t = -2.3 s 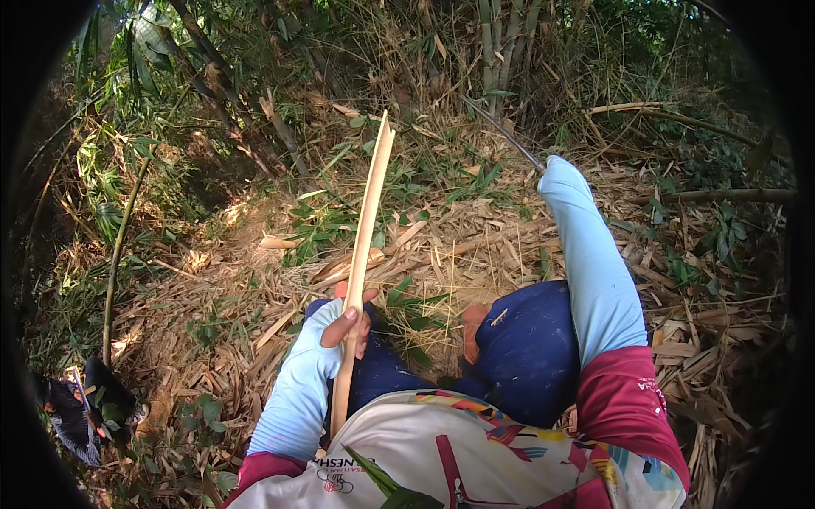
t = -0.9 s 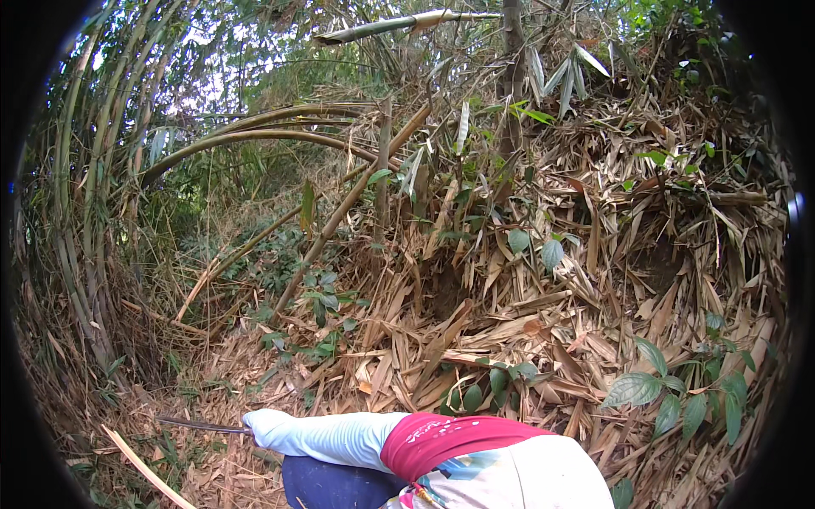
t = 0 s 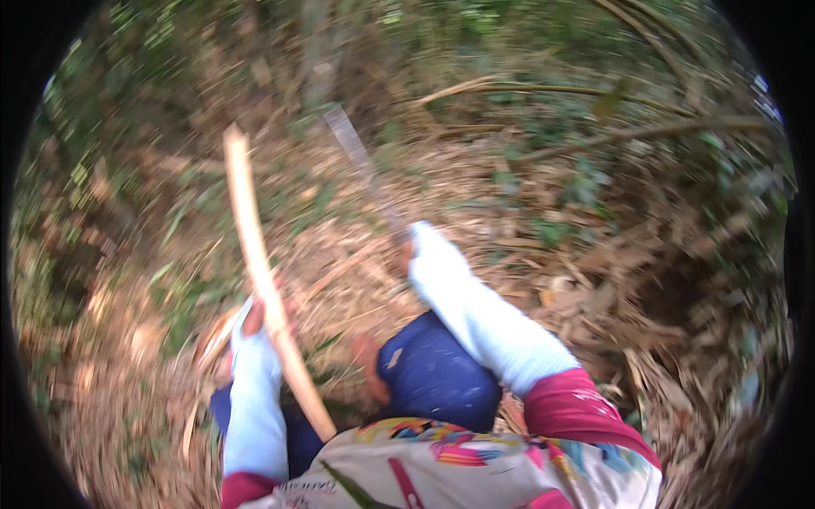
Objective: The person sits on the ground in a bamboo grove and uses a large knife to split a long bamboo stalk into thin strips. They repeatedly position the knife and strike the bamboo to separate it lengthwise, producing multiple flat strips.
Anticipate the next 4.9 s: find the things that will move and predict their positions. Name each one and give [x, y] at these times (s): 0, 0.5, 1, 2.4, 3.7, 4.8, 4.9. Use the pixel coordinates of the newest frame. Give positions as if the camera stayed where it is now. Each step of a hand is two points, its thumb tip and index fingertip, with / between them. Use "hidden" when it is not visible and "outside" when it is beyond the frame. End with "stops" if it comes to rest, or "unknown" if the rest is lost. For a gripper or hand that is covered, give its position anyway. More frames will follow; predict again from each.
long split bamboo strip: [264, 286] [228, 276] [216, 306] [296, 327] stops
large knife with wooden handle: [372, 181] [327, 133] [350, 193] [298, 439] [294, 443] [293, 430] [294, 429]
left hand: [255, 298]/[275, 280] [250, 352]/[249, 279] [237, 378]/[240, 297] [403, 429]/[278, 335] [397, 422]/[280, 347] [387, 410]/[287, 355] [387, 405]/[290, 354]
right hand: [404, 259]/[413, 252] [328, 242]/[330, 209] [347, 298]/[352, 268] [381, 354]/[371, 345] [386, 385]/[366, 350] [378, 355]/[368, 339] [381, 349]/[370, 335]

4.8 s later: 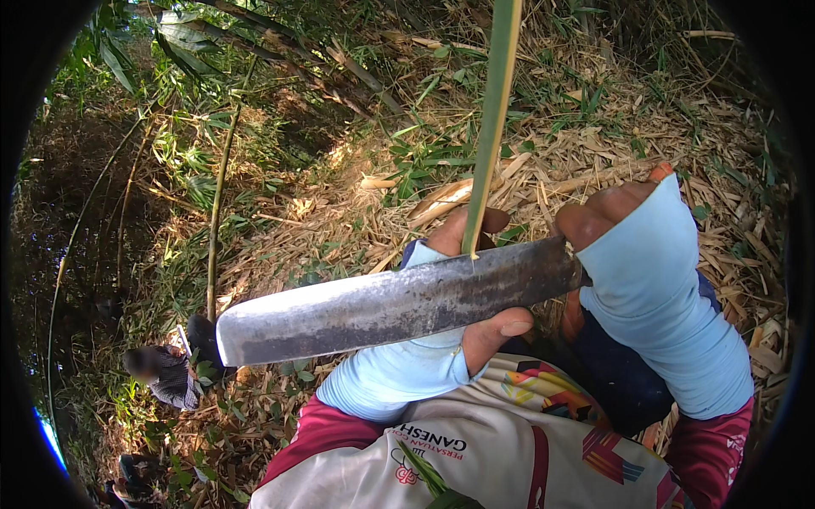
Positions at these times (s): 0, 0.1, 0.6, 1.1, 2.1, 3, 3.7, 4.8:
long split bamboo strip: [484, 172] [484, 171] [489, 166] [482, 168] [492, 171] [497, 173] [493, 179] [502, 178]
large knife with wooden handle: [436, 296] [436, 296] [437, 280] [438, 280] [441, 295] [444, 286] [436, 281] [436, 278]
left hand: [541, 330]/[472, 210] [545, 324]/[475, 211] [553, 315]/[469, 182] [546, 311]/[445, 171] [554, 324]/[452, 169] [554, 322]/[462, 174] [562, 327]/[461, 160] [558, 329]/[470, 175]
right hand: [580, 264]/[576, 237] [586, 257]/[581, 232] [578, 245]/[569, 222] [575, 251]/[556, 222] [567, 244]/[550, 225] [564, 236]/[567, 225] [566, 239]/[562, 221] [567, 238]/[558, 219]

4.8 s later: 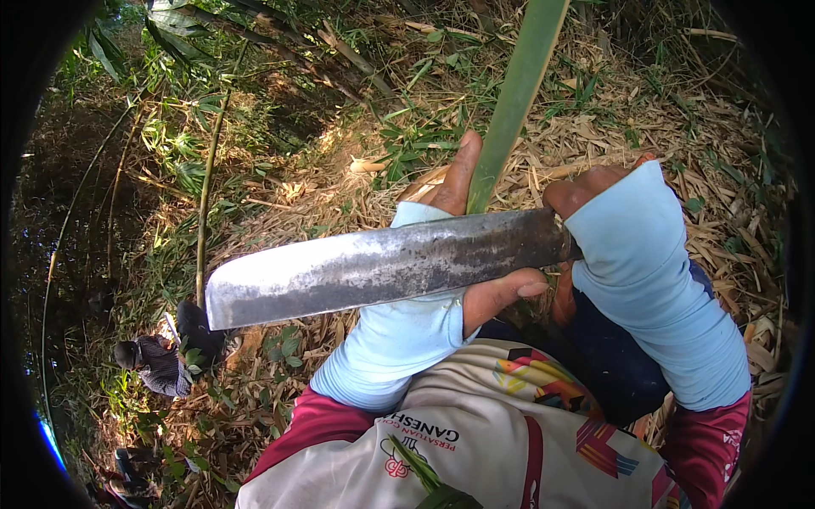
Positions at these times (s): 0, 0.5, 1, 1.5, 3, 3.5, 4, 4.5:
long split bamboo strip: [494, 153] [499, 143] [497, 129] [503, 121] [471, 134] [469, 141] [473, 144] [480, 149]
large knife with wooden handle: [424, 257] [437, 235] [447, 205] [456, 200] [427, 239] [420, 242] [422, 236] [442, 210]
left hand: [552, 313]/[461, 151] [543, 261]/[494, 150] [537, 227]/[487, 174] [531, 231]/[503, 186] [511, 281]/[480, 158] [509, 282]/[490, 170] [512, 272]/[491, 178] [505, 235]/[497, 192]
right hand: [562, 219]/[553, 198] [568, 206]/[565, 186] [573, 186]/[569, 167] [581, 179]/[572, 160] [554, 226]/[546, 213] [557, 228]/[543, 210] [554, 220]/[542, 199] [557, 197]/[551, 178]

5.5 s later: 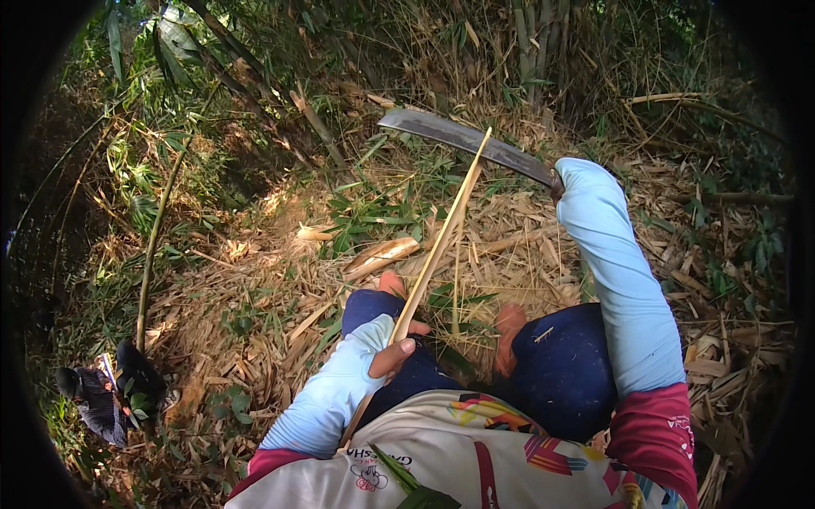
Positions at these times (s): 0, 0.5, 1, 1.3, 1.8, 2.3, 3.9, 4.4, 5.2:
long split bamboo strip: [430, 267] [401, 267] [417, 227] [420, 230] [419, 231] [423, 222] [341, 217] [261, 225] [257, 270]
large knife with wooden handle: [490, 148] [494, 136] [390, 277] [393, 280] [390, 279] [402, 255] [564, 99] [423, 222] [478, 183]
left hand: [413, 344]/[422, 331] [400, 327]/[412, 285] [427, 302]/[431, 241] [432, 298]/[430, 248] [435, 292]/[429, 254] [440, 264]/[436, 266] [331, 231]/[361, 199] [249, 249]/[260, 197] [230, 296]/[215, 240]
right hand: [567, 192]/[564, 185] [538, 213]/[548, 193] [489, 285]/[488, 278] [490, 284]/[489, 279] [489, 279]/[486, 274] [491, 246]/[491, 247] [565, 174]/[577, 166] [456, 306]/[467, 286] [500, 268]/[506, 242]

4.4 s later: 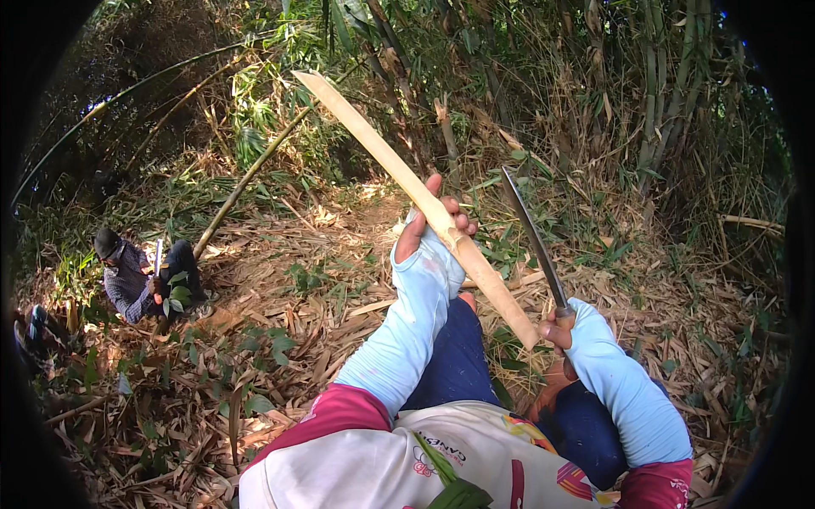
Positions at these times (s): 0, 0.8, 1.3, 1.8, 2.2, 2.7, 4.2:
long split bamboo strip: [424, 200] [416, 231] [421, 235] [422, 223] [418, 220] [414, 203] [510, 215]
large knife with wooden handle: [541, 255] [594, 239] [600, 237] [596, 243] [593, 238] [564, 258] [559, 231]
left hand: [416, 212]/[434, 178] [392, 238]/[396, 191] [392, 242]/[396, 213] [421, 239]/[430, 200] [442, 252]/[458, 210] [486, 269]/[483, 221] [502, 266]/[507, 235]
right hand: [541, 331]/[554, 319] [589, 310]/[596, 294] [591, 309]/[601, 293] [584, 309]/[595, 295] [575, 311]/[589, 295] [551, 323]/[561, 312] [573, 312]/[585, 296]

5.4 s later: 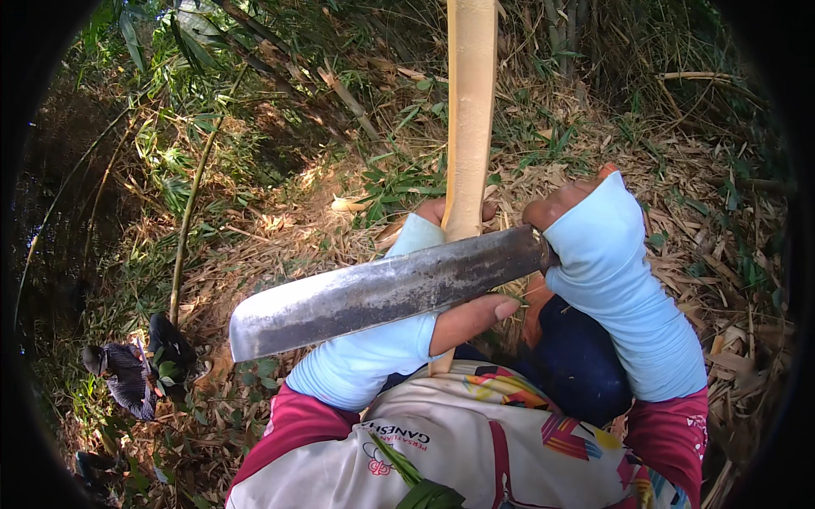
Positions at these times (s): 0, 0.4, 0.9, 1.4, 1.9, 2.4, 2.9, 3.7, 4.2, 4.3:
long split bamboo strip: [466, 178] [494, 191] [497, 198] [498, 193] [494, 190] [475, 194] stops
left hand: [513, 307]/[466, 212] [525, 307]/[480, 227] [522, 312]/[488, 231] [520, 298]/[508, 246] [516, 300]/[490, 240] [512, 304]/[460, 216] [513, 296]/[481, 234] [506, 296]/[476, 236] [506, 301]/[483, 236] [511, 299]/[487, 237]
right hand: [539, 240]/[532, 219] [539, 237]/[537, 225] [541, 238]/[538, 227] [540, 235]/[537, 225] [542, 227]/[537, 219] [524, 243]/[517, 230] [528, 239]/[518, 225] [523, 252]/[513, 237] [523, 250]/[515, 234] [527, 245]/[518, 232]

